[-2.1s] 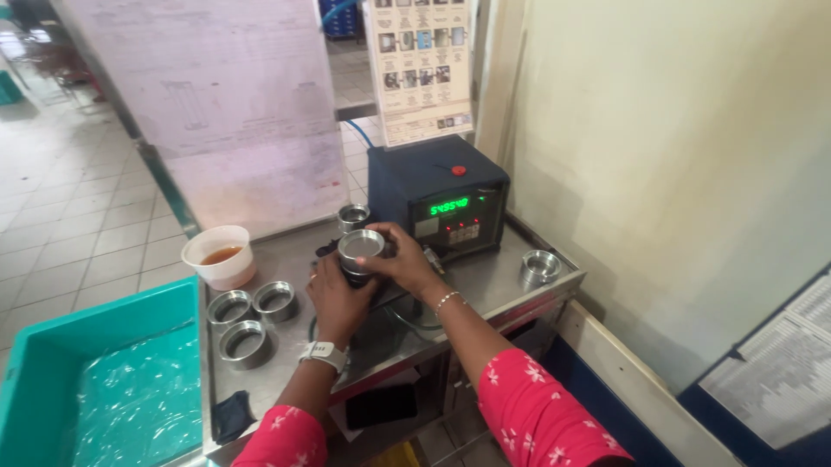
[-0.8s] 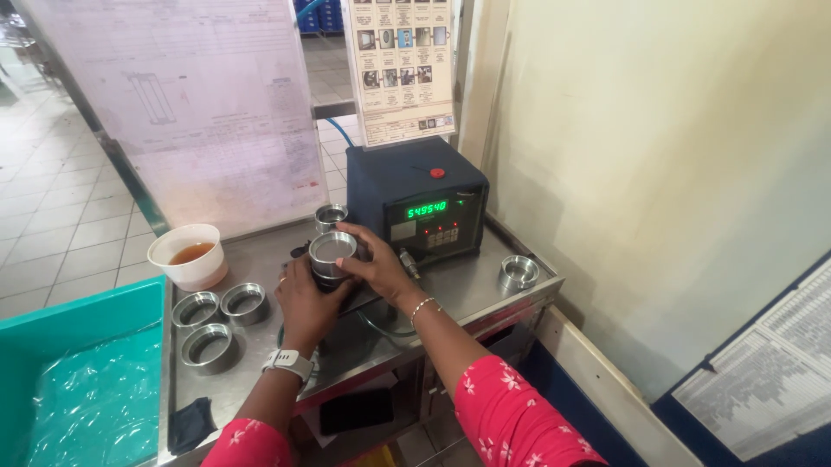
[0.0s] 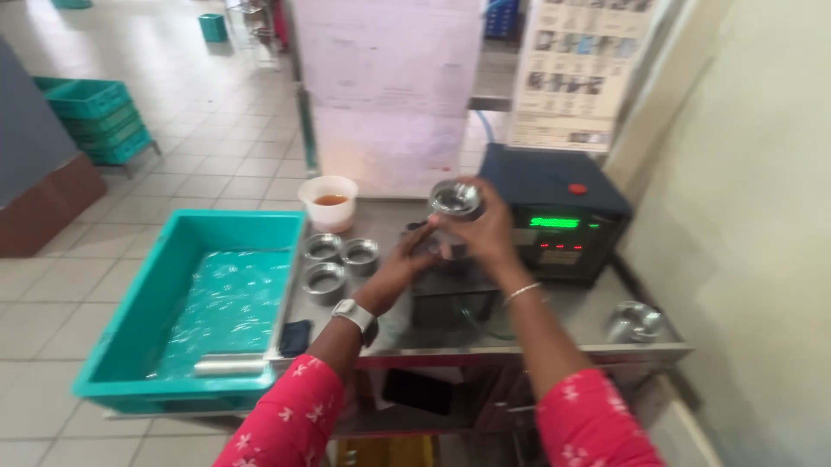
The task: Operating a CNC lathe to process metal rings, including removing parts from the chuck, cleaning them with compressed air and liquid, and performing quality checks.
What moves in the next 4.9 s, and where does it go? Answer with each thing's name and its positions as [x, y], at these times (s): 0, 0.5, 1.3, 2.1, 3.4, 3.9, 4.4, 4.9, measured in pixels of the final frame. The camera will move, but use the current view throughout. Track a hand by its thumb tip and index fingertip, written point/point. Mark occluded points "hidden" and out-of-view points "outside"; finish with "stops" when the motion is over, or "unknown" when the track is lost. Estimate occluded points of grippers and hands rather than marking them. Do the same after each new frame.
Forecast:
machined metal ring: [454, 201] [237, 268] [265, 263] [199, 297] [204, 349] [204, 349] hidden hidden
machined metal ring: [325, 282] [325, 282] [325, 282] [325, 282] [269, 277] [198, 340] [153, 341] [153, 341]
machined metal ring: [322, 249] [322, 249] [322, 249] [322, 249] [322, 249] [322, 249] [290, 264] [254, 283]
dark blue abrasive pad: [295, 337] [299, 321] [302, 263] [311, 244] [310, 280] [318, 270] [325, 261] [296, 282]
left hand: [440, 252]/[431, 223] [236, 264]/[261, 271] [278, 282]/[267, 240] [212, 288]/[210, 300] [279, 287]/[259, 259] [208, 328]/[187, 324] [270, 302]/[255, 236] [256, 279]/[247, 264]
right hand: [430, 222]/[454, 185] [303, 341]/[315, 319] [295, 254]/[306, 244] [313, 251]/[311, 230] [296, 273]/[298, 258] [348, 246]/[339, 220] [305, 247]/[312, 235] [275, 270]/[277, 256]

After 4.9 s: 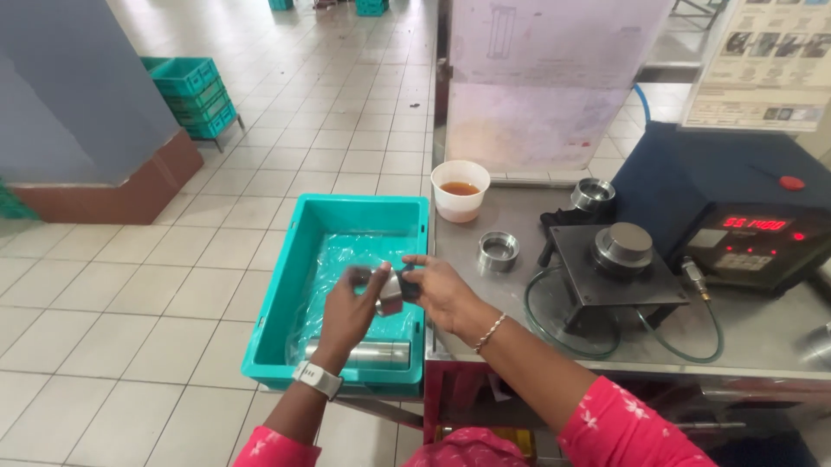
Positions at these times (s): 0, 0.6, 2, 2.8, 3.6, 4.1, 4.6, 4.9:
machined metal ring: [387, 289] [312, 352] hidden hidden hidden hidden hidden hidden
machined metal ring: [497, 252] [495, 252] [294, 305] [290, 326] hidden hidden hidden hidden
dark blue abrasive pad: [409, 284] hidden [431, 268] [431, 332] [439, 317] hidden hidden hidden
left hand: [392, 286]/[377, 269] [317, 341]/[298, 331] [317, 305]/[296, 289] [300, 332]/[289, 306] [430, 339]/[432, 323] unknown
right hand: [404, 275]/[401, 260] [496, 255]/[501, 228] [438, 271]/[431, 250] [451, 341]/[440, 319] outside unknown

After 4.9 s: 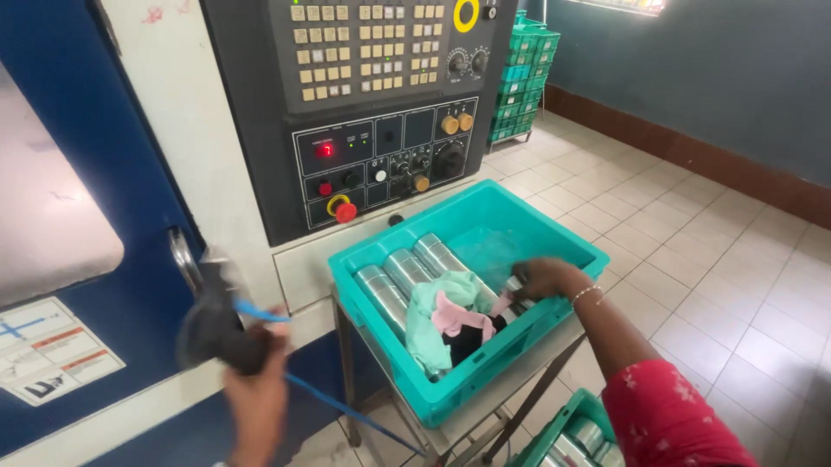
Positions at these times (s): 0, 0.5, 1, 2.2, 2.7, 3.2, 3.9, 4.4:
black air blow gun: [221, 327] [205, 243] [176, 273] outside outside [45, 326] [77, 254] [81, 245]
metal ring blank: [518, 285] [523, 250] [297, 337] [102, 239] [32, 207] [55, 199] [120, 223] [111, 232]
machined metal ring: hidden hidden hidden [15, 238] [15, 238] [47, 235] [126, 242] [136, 242]
blue sliding lathe door with window: [65, 233] [12, 208] outside outside stops
left hand: [287, 331]/[277, 318] [248, 269]/[243, 265] [218, 301]/[207, 288] outside outside [88, 362]/[36, 360] [78, 279]/[63, 276] [76, 274]/[65, 269]
right hand: [503, 287]/[507, 265] [519, 240]/[516, 253] [352, 306]/[331, 355] [95, 219]/[98, 236] [32, 179]/[18, 212] [59, 177]/[45, 208] [115, 214]/[116, 234] [109, 218]/[119, 235]

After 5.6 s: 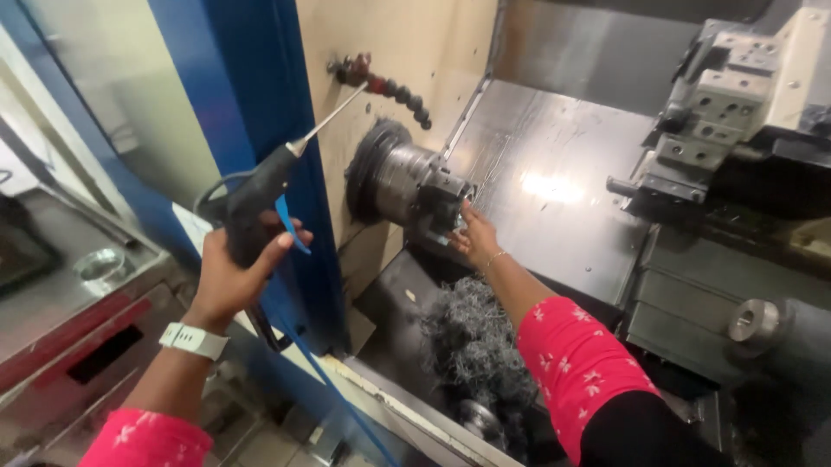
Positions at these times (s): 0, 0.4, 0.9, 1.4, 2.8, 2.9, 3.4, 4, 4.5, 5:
black air blow gun: [253, 201] [238, 213] [229, 218] [226, 225] [319, 271] [323, 289] [353, 307] outside outside outside
machined metal ring: hidden hidden hidden hidden [614, 461] outside outside outside outside outside
blue sliding lathe door with window: [195, 143] [195, 143] [195, 143] [195, 143] [234, 180] [247, 210] [211, 252] [149, 369] stops
left hand: [287, 237]/[288, 227] [281, 241]/[283, 227] [278, 249]/[280, 234] [275, 261]/[274, 245] [356, 337]/[366, 311] [361, 348]/[372, 321] [384, 386]/[407, 327] outside outside outside
right hand: [464, 201]/[465, 206] [460, 201]/[462, 205] [453, 199]/[453, 204] [454, 201]/[455, 208] [611, 466]/outside outside outside outside outside outside

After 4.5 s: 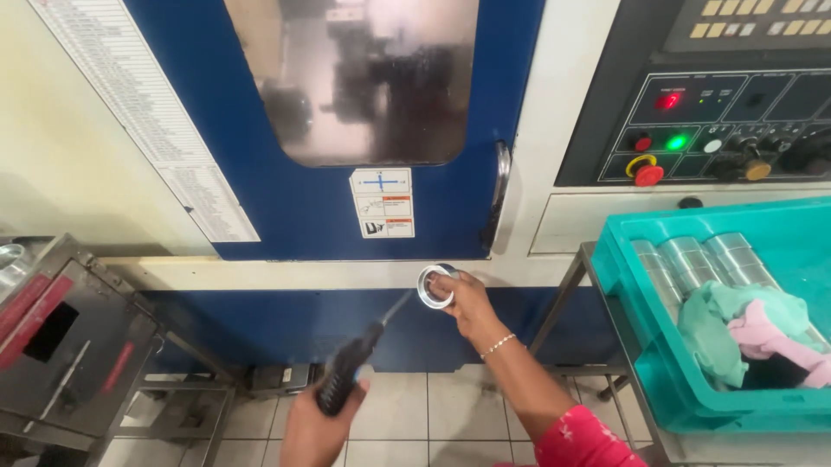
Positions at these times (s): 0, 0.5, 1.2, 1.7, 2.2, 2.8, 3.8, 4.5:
black air blow gun: [345, 370] [337, 356] [335, 382] [335, 378] [334, 375] [339, 371] [339, 367] [350, 341]
machined metal ring: [438, 285] [433, 277] [447, 284] [477, 280] [468, 292] [490, 299] [488, 283] [474, 294]
left hand: [366, 387]/[349, 389] [360, 373]/[346, 390] [359, 402]/[342, 410] [353, 400]/[339, 397] [351, 397]/[335, 392] [352, 392]/[334, 389] [349, 387]/[338, 379] [358, 357]/[346, 345]
right hand: [436, 281]/[439, 273] [436, 271]/[437, 264] [447, 275]/[441, 261] [459, 250]/[456, 267] [464, 253]/[453, 257] [467, 250]/[470, 273] [464, 241]/[474, 261] [447, 259]/[446, 263]

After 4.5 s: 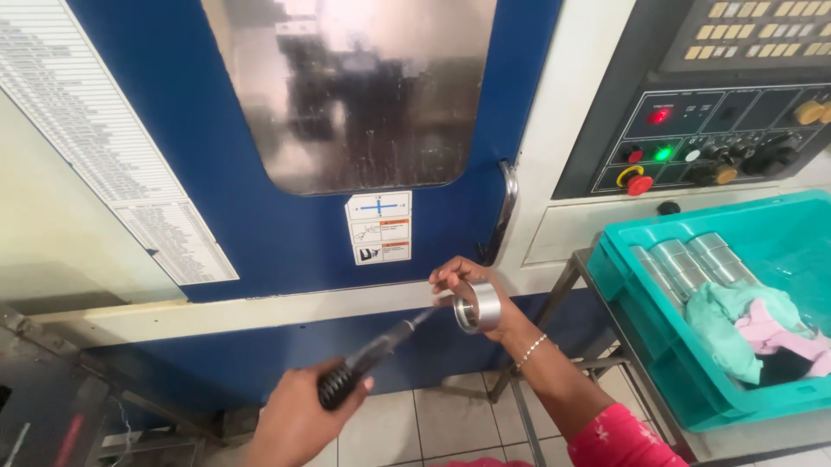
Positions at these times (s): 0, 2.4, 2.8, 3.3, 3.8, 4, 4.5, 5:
machined metal ring: [476, 307] outside outside outside outside outside outside outside
left hand: [368, 386]/[351, 374] outside outside outside outside outside outside outside
right hand: [447, 275]/[445, 279] outside outside outside outside outside outside outside

